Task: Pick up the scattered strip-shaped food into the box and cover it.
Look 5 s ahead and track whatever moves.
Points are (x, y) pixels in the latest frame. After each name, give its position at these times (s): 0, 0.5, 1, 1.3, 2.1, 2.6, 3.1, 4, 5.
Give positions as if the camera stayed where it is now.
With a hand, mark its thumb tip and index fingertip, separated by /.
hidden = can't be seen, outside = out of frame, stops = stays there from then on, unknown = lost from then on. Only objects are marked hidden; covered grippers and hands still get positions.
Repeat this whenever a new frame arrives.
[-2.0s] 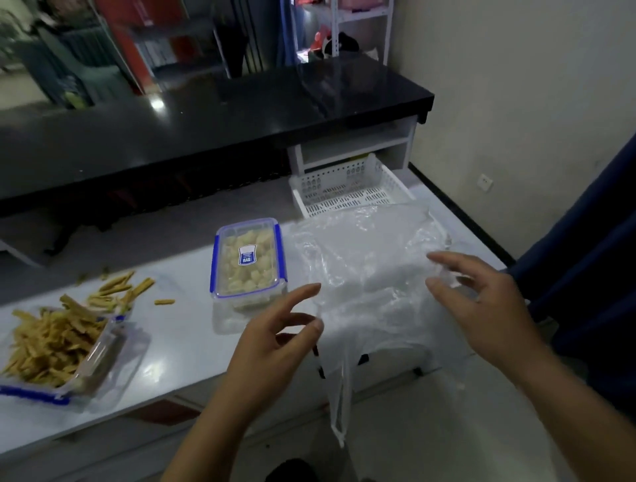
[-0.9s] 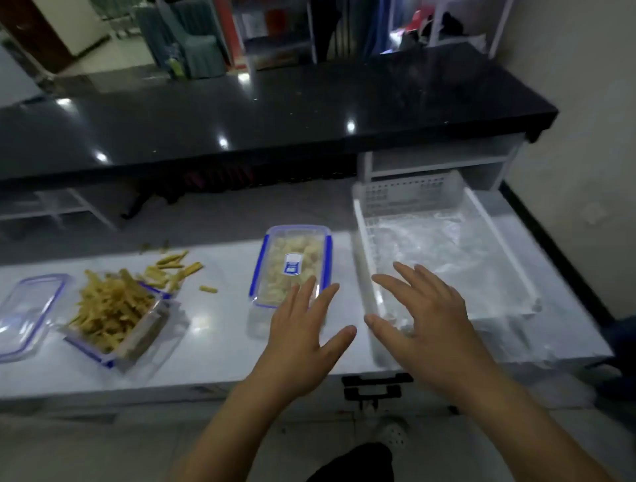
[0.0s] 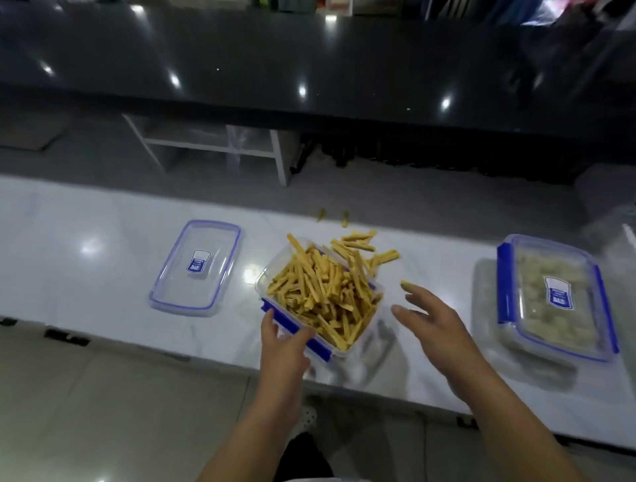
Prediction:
clear container of yellow strips: (321, 296) (302, 303) (296, 300) (298, 303) (300, 300) stops
few yellow food strips: (407, 286) (407, 286) (407, 286) (385, 266) (396, 251) hidden hidden hidden hidden
handful of yellow food strips: (345, 251) (345, 251) (345, 251) (345, 251) (345, 251) (345, 251) (344, 256) (344, 264) (282, 265)
left hand: (313, 329)/(280, 302) (277, 325)/(258, 284) (274, 322)/(258, 281) (273, 319)/(256, 281) (274, 314)/(256, 281) (264, 319)/(256, 287) (261, 313)/(256, 286) (260, 313)/(255, 288) (253, 316)/(251, 293)
right hand: (392, 305)/(398, 283) (363, 304)/(358, 298) (415, 292)/(402, 257) (397, 264)/(380, 249) (399, 257)/(398, 262) (349, 270)/(345, 251) (354, 281)/(346, 248) (354, 265)/(355, 275) (288, 263)/(289, 272)

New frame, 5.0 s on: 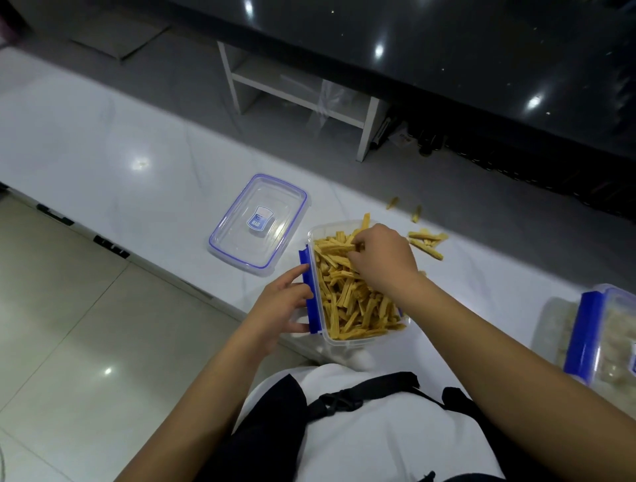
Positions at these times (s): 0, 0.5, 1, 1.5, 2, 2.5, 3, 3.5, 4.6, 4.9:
small bunch of yellow food strips: (427, 242) (424, 241) (417, 259) (421, 265) (421, 257) hidden hidden hidden hidden hidden
long yellow food strip: hidden (433, 318) (433, 318) (433, 318) (433, 318) (433, 318) (454, 269) hidden (418, 258) (420, 265)
right hand: (357, 249)/(355, 258) (420, 262)/(428, 219) (417, 263)/(417, 257) (421, 271)/(423, 270) (418, 262)/(421, 263) (409, 269)/(403, 250) (458, 269)/(450, 270) (384, 233)/(394, 230) (410, 262)/(411, 253) (418, 271)/(414, 262)

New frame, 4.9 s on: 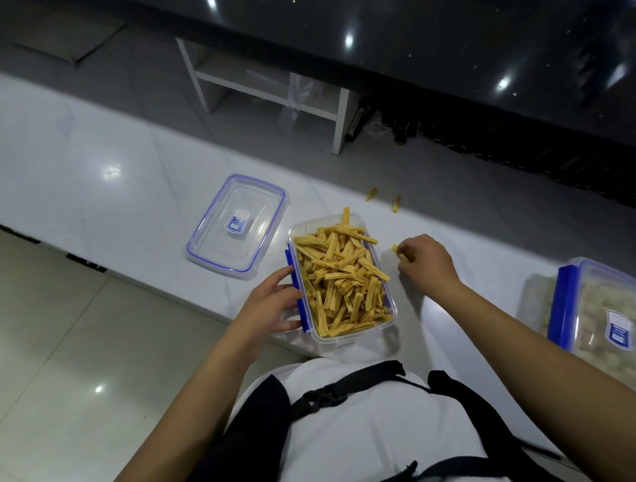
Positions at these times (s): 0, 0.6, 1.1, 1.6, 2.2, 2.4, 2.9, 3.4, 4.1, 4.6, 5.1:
long yellow food strip: (403, 254) (383, 229) hidden hidden hidden hidden hidden hidden hidden hidden hidden
short yellow food strip: (396, 248) (396, 248) (396, 248) (396, 262) (398, 258) (398, 260) (331, 321) stops
pair of small yellow food strips: (385, 199) (385, 199) (385, 199) (385, 199) (385, 199) (385, 199) (385, 199) (381, 191) (415, 262) (350, 273) hidden
left hand: (302, 291)/(300, 268) (305, 290)/(299, 268) (299, 292)/(297, 266) (305, 290)/(300, 265) (305, 295)/(301, 271) (305, 297)/(301, 273) (296, 293)/(289, 272) (290, 303)/(281, 275) (290, 320)/(278, 276) (251, 274)/(214, 238) (262, 260)/(220, 207)
right hand: (401, 260)/(397, 252) (365, 237)/(368, 216) (395, 248)/(393, 223) (408, 263)/(403, 267) (409, 255)/(404, 257) (404, 260)/(402, 260) (387, 232)/(390, 214) (368, 203)/(369, 191) (418, 264)/(411, 262) (349, 294)/(340, 267) (366, 291)/(382, 254)

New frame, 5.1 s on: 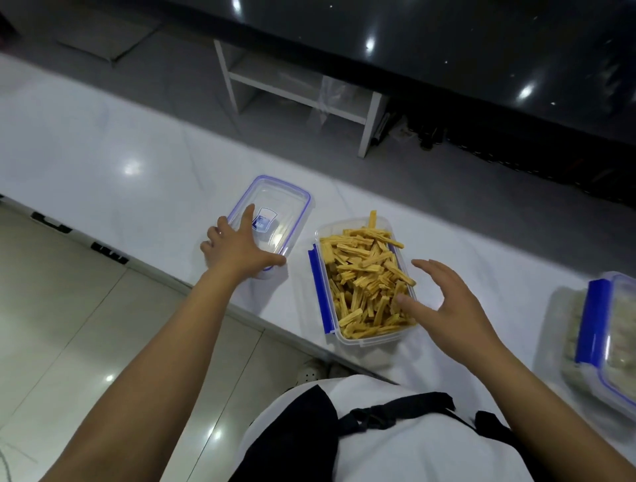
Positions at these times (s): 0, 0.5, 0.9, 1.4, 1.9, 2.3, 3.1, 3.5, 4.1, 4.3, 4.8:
clear container of yellow strips: (365, 283) (365, 283) (365, 283) (365, 283) (360, 287) (391, 288) (441, 289) (443, 286) (433, 281) stops
clear lid with blue rim: (264, 223) (403, 219) (447, 233) (467, 260) (392, 253) (404, 271) (461, 272) (532, 259) (504, 276) (478, 260) (490, 259)
left hand: (287, 259)/(248, 205) (422, 290)/(373, 194) (402, 256)/(408, 219) (439, 310)/(451, 258) (326, 282)/(313, 263) (357, 298)/(356, 270) (398, 288)/(404, 277) (395, 280)/(398, 269) (390, 277)/(394, 265) (390, 272)/(399, 268) (399, 253)/(410, 244)
right hand: (396, 294)/(410, 259) (437, 233)/(429, 215) (469, 232)/(485, 209) (441, 273)/(482, 208) (365, 255)/(392, 218) (373, 300)/(405, 234) (425, 283)/(462, 236) (483, 271)/(548, 232) (457, 281)/(518, 247) (437, 271)/(491, 231) (467, 257)/(506, 235)

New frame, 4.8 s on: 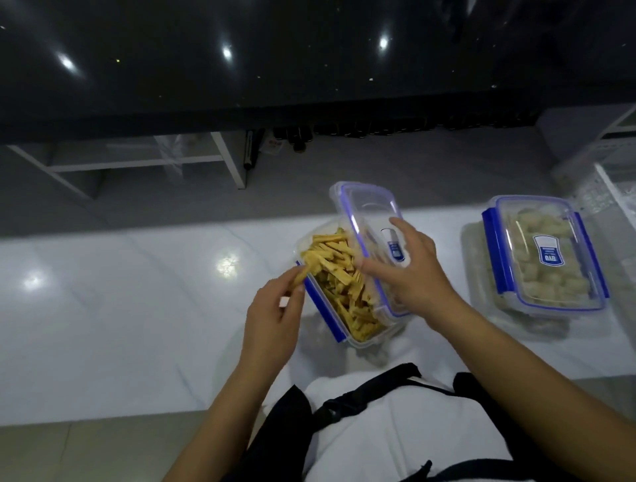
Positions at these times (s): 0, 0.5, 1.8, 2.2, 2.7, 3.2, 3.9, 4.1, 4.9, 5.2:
clear lid with blue rim: (383, 250) (462, 257) (447, 260) (363, 271) (357, 266) (358, 267) (353, 271) stops
left hand: (303, 282)/(310, 267) (319, 268)/(322, 249) (314, 264)/(303, 238) (320, 314)/(318, 295) (320, 305)/(311, 283) (319, 299)/(311, 279) (332, 282)/(308, 256) (333, 282)/(303, 253) (328, 287)/(302, 258) (324, 282)/(301, 253)
right hand: (359, 262)/(391, 215) (440, 267)/(466, 225) (409, 280)/(450, 226) (326, 304)/(353, 242) (328, 309)/(349, 246) (334, 317)/(350, 255) (344, 309)/(343, 257) (347, 314)/(342, 261) (376, 271)/(384, 243) (373, 278)/(382, 264)

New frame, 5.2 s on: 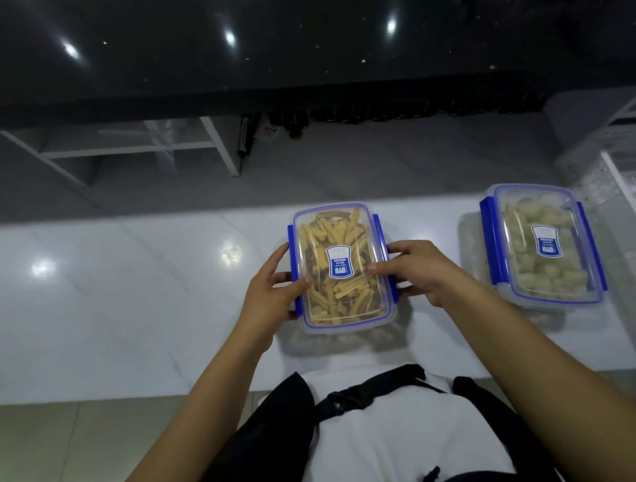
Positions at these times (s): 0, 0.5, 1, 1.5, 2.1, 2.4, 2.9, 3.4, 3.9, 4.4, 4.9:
clear container of yellow strips: (342, 270) (342, 271) (344, 274) (354, 276) (356, 274) (355, 271) (354, 266) (357, 268) (359, 269) stops
clear lid with blue rim: (341, 264) (341, 264) (343, 264) (361, 268) (388, 297) (397, 309) (434, 339) (384, 262) (386, 297) (460, 351) (418, 315)
left hand: (313, 271)/(292, 241) (311, 272)/(290, 240) (298, 277)/(293, 254) (321, 301)/(308, 274) (329, 291)/(315, 269) stops
right hand: (364, 268)/(374, 254) (364, 266)/(376, 251) (370, 263)/(389, 225) (330, 308)/(361, 235) (358, 339)/(382, 263) (370, 353)/(392, 276) (418, 396)/(425, 303) (358, 307)/(383, 232) (361, 342)/(384, 267) (443, 414)/(452, 320) (401, 371)/(415, 286)

